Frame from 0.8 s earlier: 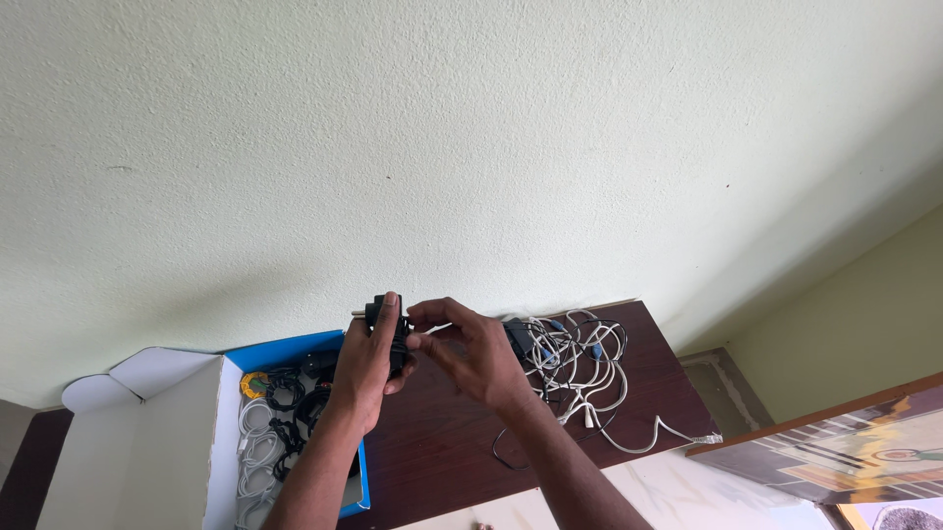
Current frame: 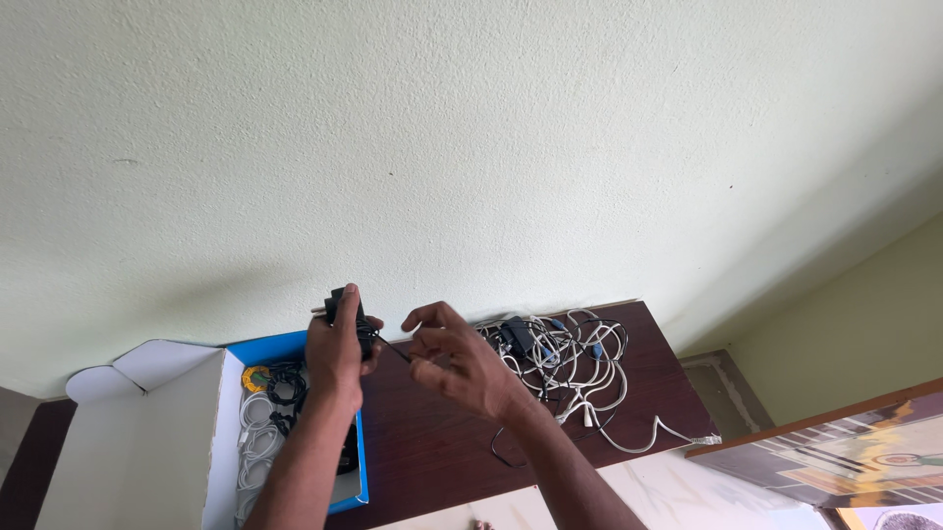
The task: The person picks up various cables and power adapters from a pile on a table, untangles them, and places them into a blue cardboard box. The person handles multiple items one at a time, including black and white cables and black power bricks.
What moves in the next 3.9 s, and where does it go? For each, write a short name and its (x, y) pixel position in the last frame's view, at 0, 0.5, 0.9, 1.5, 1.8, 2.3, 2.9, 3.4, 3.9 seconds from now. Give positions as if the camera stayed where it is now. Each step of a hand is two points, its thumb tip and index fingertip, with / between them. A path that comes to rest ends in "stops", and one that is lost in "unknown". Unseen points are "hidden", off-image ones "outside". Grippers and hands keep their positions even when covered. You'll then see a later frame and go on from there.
black power adapter with wrapped cord: (348, 322) (364, 328) (377, 326) (385, 320) (379, 319) (374, 323) (371, 320) (261, 326) (348, 312)
left hand: (354, 291)/(364, 317) (357, 297)/(374, 322) (379, 299)/(388, 326) (398, 294)/(389, 313) (387, 292)/(381, 315) (383, 296)/(378, 319) (374, 298)/(378, 325) (246, 294)/(275, 321) (356, 286)/(348, 303)
right hand: (416, 361)/(420, 364) (451, 316)/(434, 329) (429, 321)/(423, 321) (422, 328)/(423, 314) (420, 340)/(415, 331) (407, 340)/(407, 313) (389, 344)/(396, 332) (536, 266)/(524, 271) (373, 333)/(373, 311)

